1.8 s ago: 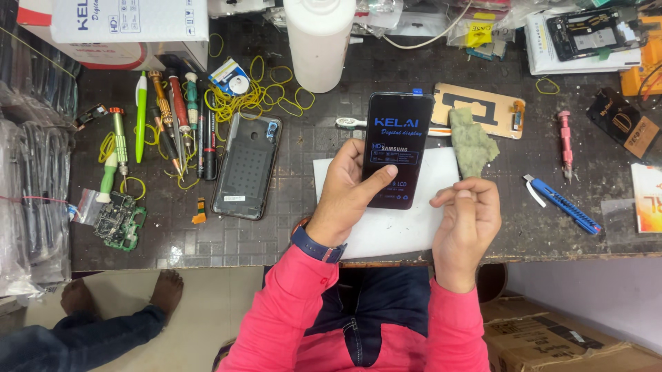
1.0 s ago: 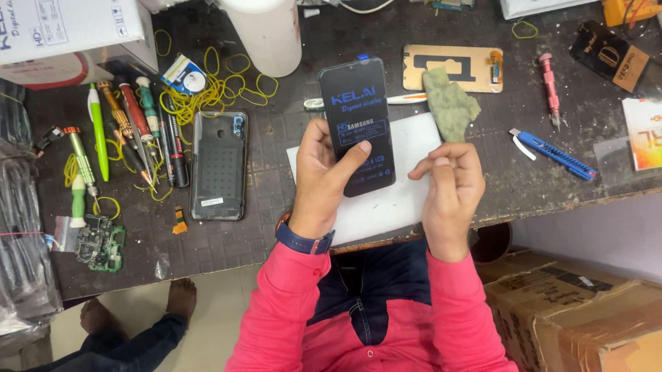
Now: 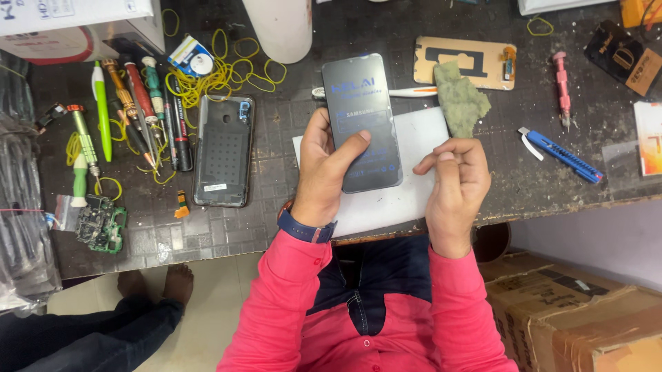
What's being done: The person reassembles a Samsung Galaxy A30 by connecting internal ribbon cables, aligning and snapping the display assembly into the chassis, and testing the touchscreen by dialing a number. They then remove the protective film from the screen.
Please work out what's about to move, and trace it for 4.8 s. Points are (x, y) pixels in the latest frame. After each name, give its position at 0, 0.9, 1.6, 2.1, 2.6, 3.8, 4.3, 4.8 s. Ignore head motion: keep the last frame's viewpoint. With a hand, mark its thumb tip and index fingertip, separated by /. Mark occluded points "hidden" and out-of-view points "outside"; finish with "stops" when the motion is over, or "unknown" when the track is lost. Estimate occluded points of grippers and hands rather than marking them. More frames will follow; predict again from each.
black smartphone with KELAI screen film: (362, 123) (368, 124) (373, 121) (375, 129) (394, 145) (383, 133) (394, 136) (399, 137)
left hand: (365, 135)/(353, 120) (370, 139)/(358, 120) (373, 140)/(361, 122) (374, 145)/(362, 124) (384, 160)/(376, 143) (374, 143)/(365, 132) (387, 154)/(374, 137) (374, 150)/(375, 142)
right hand: (445, 153)/(440, 151) (446, 152)/(441, 150) (448, 154)/(443, 151) (447, 157)/(442, 153) (416, 162)/(411, 155) (426, 158)/(417, 154) (408, 167)/(406, 157) (407, 168)/(407, 162)

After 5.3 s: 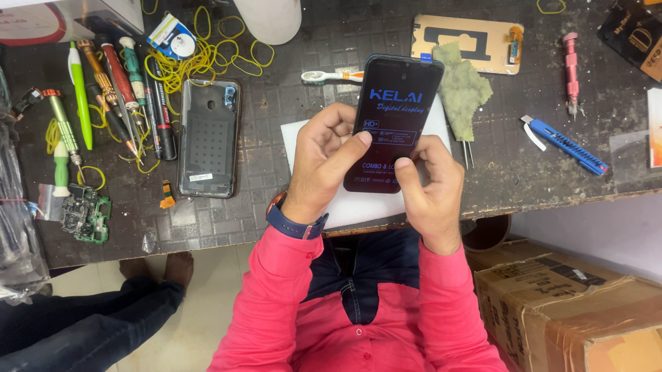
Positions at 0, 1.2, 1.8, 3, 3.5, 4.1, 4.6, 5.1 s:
black smartphone with KELAI screen film: (392, 124) (347, 136) (352, 141) (359, 140) (361, 141) (359, 141) (359, 143) (351, 145)
left hand: (366, 136)/(367, 128) (330, 118)/(383, 117) (336, 122)/(387, 129) (319, 122)/(390, 130) (319, 124)/(390, 131) (316, 120)/(391, 126) (312, 122)/(394, 136) (290, 116)/(383, 138)
right hand: (401, 158)/(400, 151) (398, 210)/(369, 186) (445, 197)/(392, 157) (436, 222)/(391, 196) (437, 220)/(392, 198) (445, 220)/(393, 197) (447, 221)/(395, 198) (449, 225)/(396, 203)

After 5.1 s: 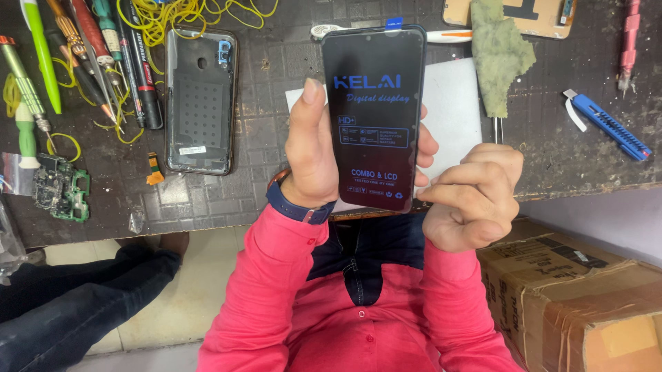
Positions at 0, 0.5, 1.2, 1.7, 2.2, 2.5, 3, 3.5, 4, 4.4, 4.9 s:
black smartphone with KELAI screen film: (374, 119) (371, 124) (391, 117) (385, 116) (377, 116) (385, 120) stops
left hand: (301, 77)/(412, 111) (285, 76)/(415, 120) (330, 86)/(424, 107) (308, 74)/(421, 106) (306, 67)/(417, 101) (317, 68)/(423, 107) (314, 65)/(416, 89) (314, 69)/(418, 85) (315, 64)/(422, 103) stops
right hand: (492, 229)/(419, 189) (490, 228)/(418, 188) (492, 224)/(419, 184) (490, 222)/(418, 184) (489, 222)/(416, 184) (488, 221)/(417, 183) (414, 263)/(373, 193) (490, 241)/(433, 146) (432, 248)/(386, 188) (412, 244)/(376, 187) (430, 242)/(388, 183)

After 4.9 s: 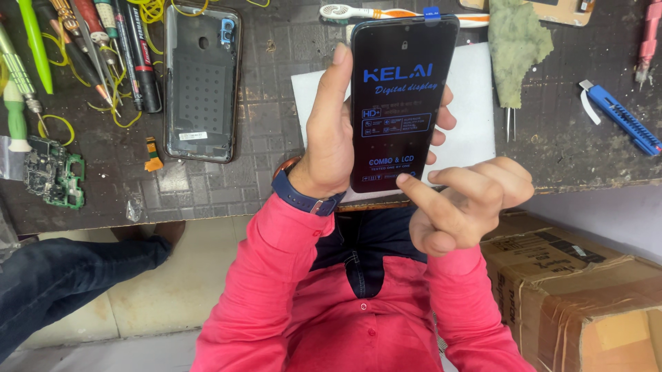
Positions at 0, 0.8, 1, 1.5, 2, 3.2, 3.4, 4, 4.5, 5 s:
black smartphone with KELAI screen film: (399, 103) (402, 104) (461, 128) (604, 220) (417, 132) (412, 121) (414, 120) (411, 115) stops
left hand: (327, 49)/(438, 91) (334, 53)/(436, 74) (403, 75)/(492, 95) (576, 151)/(652, 184) (356, 69)/(458, 85) (342, 61)/(454, 83) (344, 62)/(454, 79) (337, 59)/(449, 79) stops
right hand: (443, 238)/(398, 175) (410, 213)/(415, 143) (473, 225)/(481, 160) (585, 306)/(594, 257) (404, 236)/(420, 164) (410, 228)/(432, 148) (393, 226)/(415, 151) (397, 232)/(399, 163) (447, 235)/(437, 166) (402, 247)/(398, 172)

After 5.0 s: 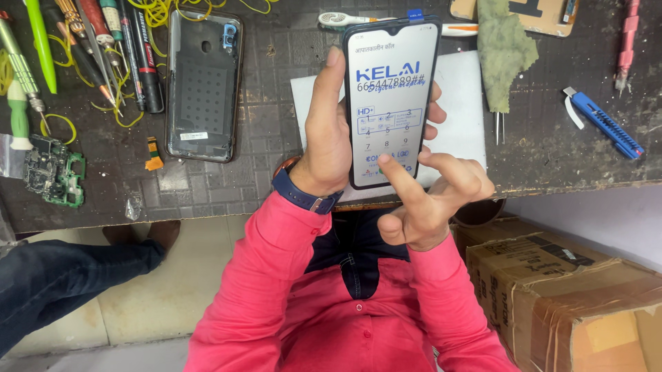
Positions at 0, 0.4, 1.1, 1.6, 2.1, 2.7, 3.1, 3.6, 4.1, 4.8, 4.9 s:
left hand: (324, 53)/(425, 74) (326, 56)/(425, 75) (328, 57)/(426, 77) (336, 56)/(429, 74) (342, 63)/(430, 82) (335, 60)/(428, 78) (333, 59)/(427, 79) (336, 60)/(428, 82) (334, 61)/(426, 80) (327, 56)/(430, 90) (327, 56)/(431, 90)
right hand: (383, 222)/(381, 159) (375, 215)/(379, 151) (406, 202)/(416, 133) (373, 210)/(379, 145) (400, 209)/(415, 131) (411, 204)/(417, 144) (387, 212)/(380, 153) (374, 209)/(377, 142) (381, 211)/(372, 144) (454, 225)/(409, 179) (449, 221)/(408, 177)

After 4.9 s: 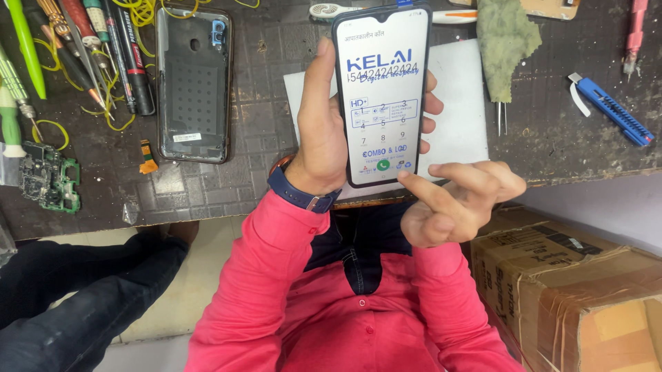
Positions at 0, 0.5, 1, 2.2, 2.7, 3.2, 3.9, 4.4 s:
black smartphone with KELAI screen film: (382, 95) (383, 96) (392, 100) (394, 107) (393, 103) (392, 103) (391, 102) (396, 108)
left hand: (313, 44)/(425, 77) (312, 43)/(426, 82) (325, 45)/(431, 71) (331, 43)/(434, 90) (326, 45)/(429, 75) (324, 49)/(427, 78) (323, 46)/(426, 78) (334, 52)/(430, 76)
right hand: (445, 216)/(404, 169) (459, 221)/(408, 172) (454, 211)/(455, 109) (494, 214)/(462, 122) (495, 211)/(459, 131) (498, 207)/(458, 136) stops

